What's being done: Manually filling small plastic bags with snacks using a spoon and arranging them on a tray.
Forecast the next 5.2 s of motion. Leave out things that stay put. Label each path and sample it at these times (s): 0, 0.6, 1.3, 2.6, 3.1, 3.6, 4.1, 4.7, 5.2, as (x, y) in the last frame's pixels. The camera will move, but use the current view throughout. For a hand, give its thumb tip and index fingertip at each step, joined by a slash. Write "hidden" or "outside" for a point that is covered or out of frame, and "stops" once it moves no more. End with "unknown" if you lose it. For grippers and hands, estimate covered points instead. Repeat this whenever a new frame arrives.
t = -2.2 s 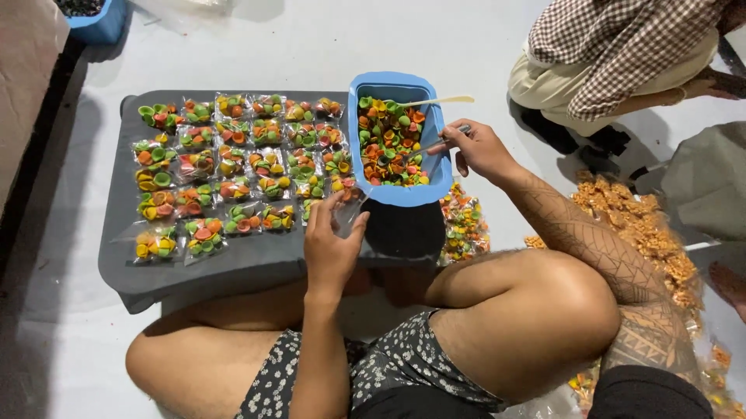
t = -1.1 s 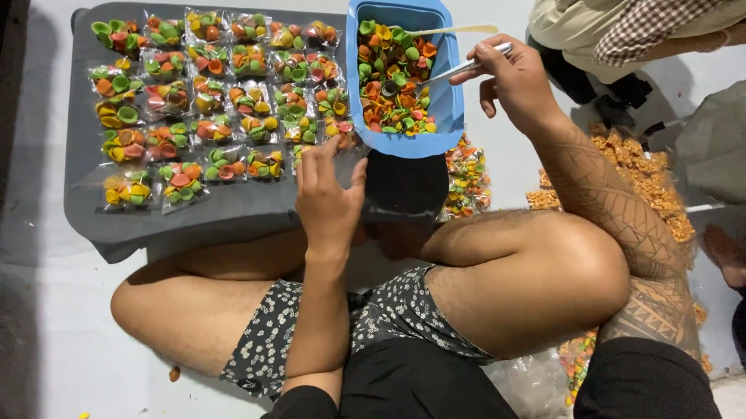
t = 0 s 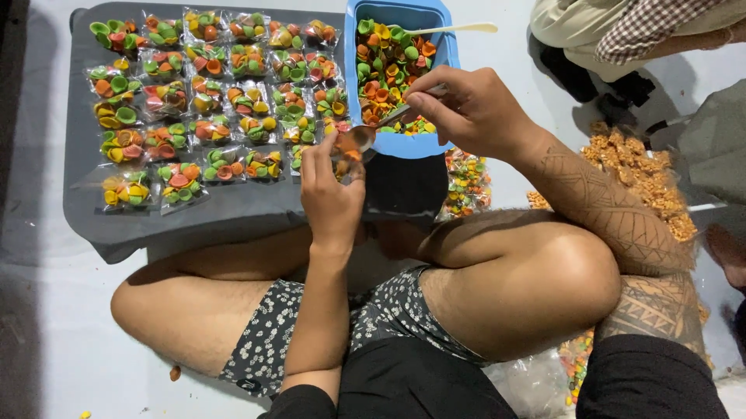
metal spoon: (399, 114) (431, 65) (435, 91) (425, 88) (423, 75) (435, 73) (434, 81) (433, 81) (426, 79)
small clear plastic snack bag: (344, 161) (308, 164) (321, 162) (338, 165) (325, 166) (332, 154) (319, 172) (317, 146) (317, 162)
left hand: (354, 171)/(336, 133) (329, 156)/(302, 136) (343, 164)/(310, 135) (351, 166)/(331, 137) (347, 160)/(324, 134) (339, 170)/(325, 135) (306, 163)/(299, 143) (312, 165)/(290, 139) (299, 170)/(286, 150)
right hand: (414, 109)/(415, 103) (479, 52)/(477, 48) (451, 76)/(442, 87) (460, 62)/(455, 70) (457, 71)/(451, 70) (462, 59)/(452, 60) (463, 64)/(451, 66) (462, 63)/(451, 63) (452, 70)/(447, 69)

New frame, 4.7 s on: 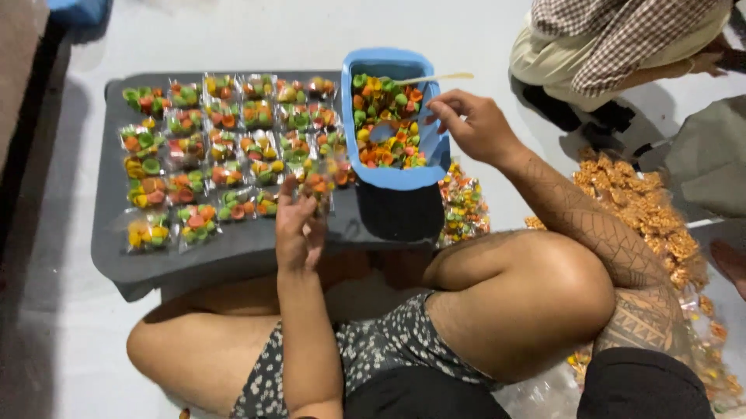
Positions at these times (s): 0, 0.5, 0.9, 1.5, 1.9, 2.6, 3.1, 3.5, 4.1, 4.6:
metal spoon: (414, 121) (407, 120) (405, 123) (410, 126) (420, 125) (419, 127) (424, 117) (426, 111) (389, 136) (364, 147)
small clear plastic snack bag: (317, 184) (317, 198) (314, 202) (318, 200) (312, 199) (306, 201) (326, 196) (326, 195) (330, 195) (330, 184)
left hand: (313, 200)/(292, 179) (301, 205)/(289, 189) (293, 196)/(300, 182) (293, 199)/(286, 176) (294, 198)/(284, 186) (271, 202)/(290, 190) (313, 198)/(308, 182) (316, 194)/(309, 179) (323, 191)/(313, 178) (315, 193)/(310, 180)
right hand: (436, 105)/(428, 105) (428, 111)/(425, 111) (429, 112)/(426, 109) (423, 119)/(421, 123) (440, 106)/(435, 113) (442, 107)/(437, 116) (449, 98)/(443, 108) (456, 88)/(450, 98) (414, 102)/(409, 116) (397, 135)/(385, 133)

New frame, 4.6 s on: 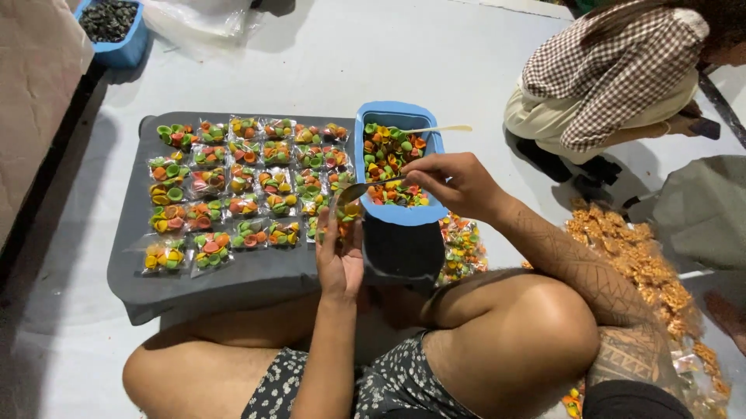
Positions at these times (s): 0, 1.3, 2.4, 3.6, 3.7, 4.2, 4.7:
metal spoon: (385, 183) (426, 143) hidden hidden (407, 179) stops
small clear plastic snack bag: (345, 216) (313, 221) (331, 204) (344, 213) (343, 213) (352, 229) (352, 223)
left hand: (331, 224)/(326, 212) (296, 227)/(292, 211) (325, 218)/(306, 197) (349, 217)/(354, 217) (343, 215)/(349, 215) (350, 222)/(350, 219) (357, 232)/(346, 219)
right hand: (414, 174)/(403, 172) (455, 137)/(450, 135) (346, 197)/(344, 196) (353, 205)/(351, 203) (353, 218)/(351, 210) (358, 218)/(353, 216) (367, 221)/(368, 235)

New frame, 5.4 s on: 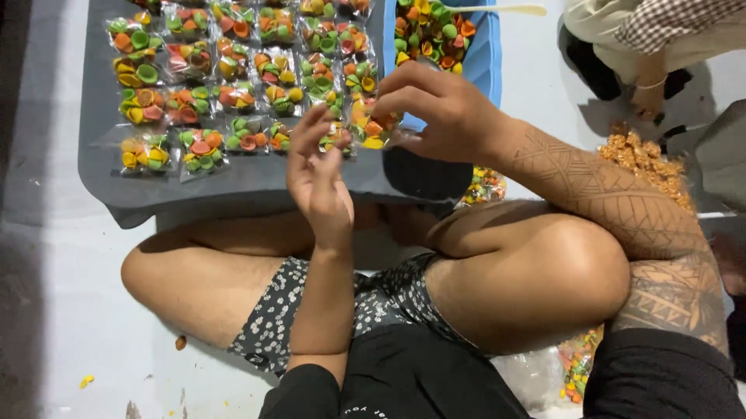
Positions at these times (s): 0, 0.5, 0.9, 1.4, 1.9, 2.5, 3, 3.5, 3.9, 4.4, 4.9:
small clear plastic snack bag: (375, 121) (352, 146) (142, 127) (111, 35) (318, 94) (395, 132) (386, 134) stops
small clear plastic snack bag: hidden hidden hidden hidden hidden hidden hidden (486, 231) (486, 231) (484, 225) (604, 200)
left hand: (335, 150)/(331, 128) (344, 149)/(337, 128) (146, 136)/(117, 126) (87, 38)/(62, 17) (309, 99)/(303, 83) (395, 138)/(393, 125) (375, 132)/(377, 123) (211, 243)/(209, 239) (223, 236)/(225, 232) (223, 245)/(223, 241) (211, 231)/(212, 224)
right hand: (389, 124)/(378, 109) (374, 139)/(349, 140) (408, 94)/(398, 74) (415, 135)/(391, 125) (503, 124)/(499, 120) (491, 148)/(487, 145) (522, 208)/(525, 200) (458, 275)/(485, 263) (459, 274)/(479, 271) (467, 239)/(474, 240) (583, 201)/(580, 204)

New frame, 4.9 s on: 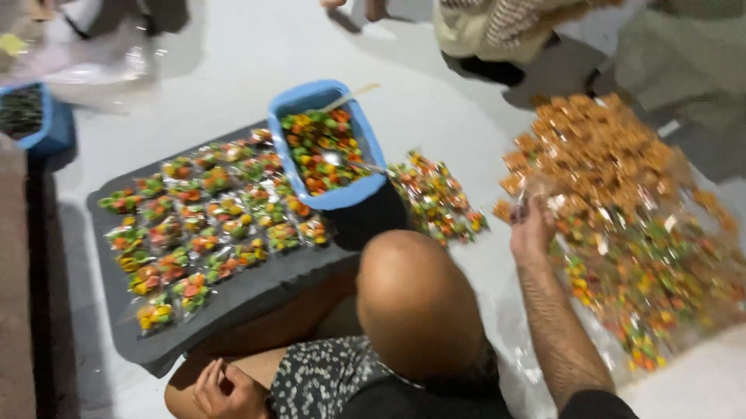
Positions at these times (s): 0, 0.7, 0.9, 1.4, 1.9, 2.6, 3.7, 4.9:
small clear plastic snack bag: (535, 198) (292, 286) (311, 274) (226, 251) (307, 228) (298, 233) (300, 239) hidden
left hand: (223, 369)/(221, 364) (331, 294)/(334, 273) (347, 289)/(343, 262) (268, 248)/(268, 248) (331, 243)/(320, 238) (337, 242)/(324, 246) (348, 236)/(333, 232) (344, 287)/(335, 243)
right hand: (535, 199)/(536, 200) (329, 282)/(329, 276) (346, 268)/(345, 265) (339, 205)/(328, 187) (334, 211)/(313, 203) (343, 225)/(326, 213) (355, 245)/(337, 238) (346, 282)/(340, 280)

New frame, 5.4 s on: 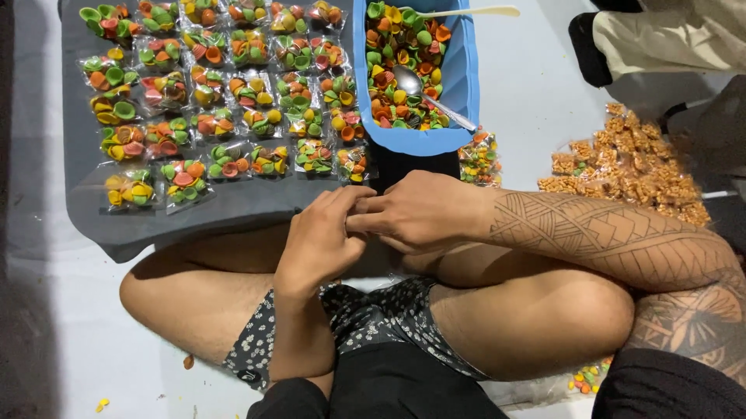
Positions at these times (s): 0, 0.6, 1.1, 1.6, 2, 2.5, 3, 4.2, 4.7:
metal spoon: (434, 101) (434, 101) (434, 101) (434, 101) (449, 90) (447, 67) (451, 74) (456, 73) (419, 105)
small clear plastic snack bag: hidden (374, 234) (354, 194) (344, 179) (352, 177) (364, 177) (353, 174) (345, 172) (339, 169)
left hand: (355, 234)/(373, 195) (357, 230)/(382, 204) (353, 185)/(355, 176) (345, 181)/(340, 158) (350, 178)/(344, 156) (366, 177)/(362, 158) (355, 173)/(345, 149) (343, 171)/(333, 144) (335, 168)/(323, 142)
right hand: (383, 228)/(360, 225) (391, 238)/(378, 233) (381, 193)/(378, 192) (446, 116)/(464, 85) (481, 105)/(480, 99) (444, 67)/(440, 55) (480, 61)/(466, 67) (499, 57)/(485, 63) (462, 73)/(450, 86)

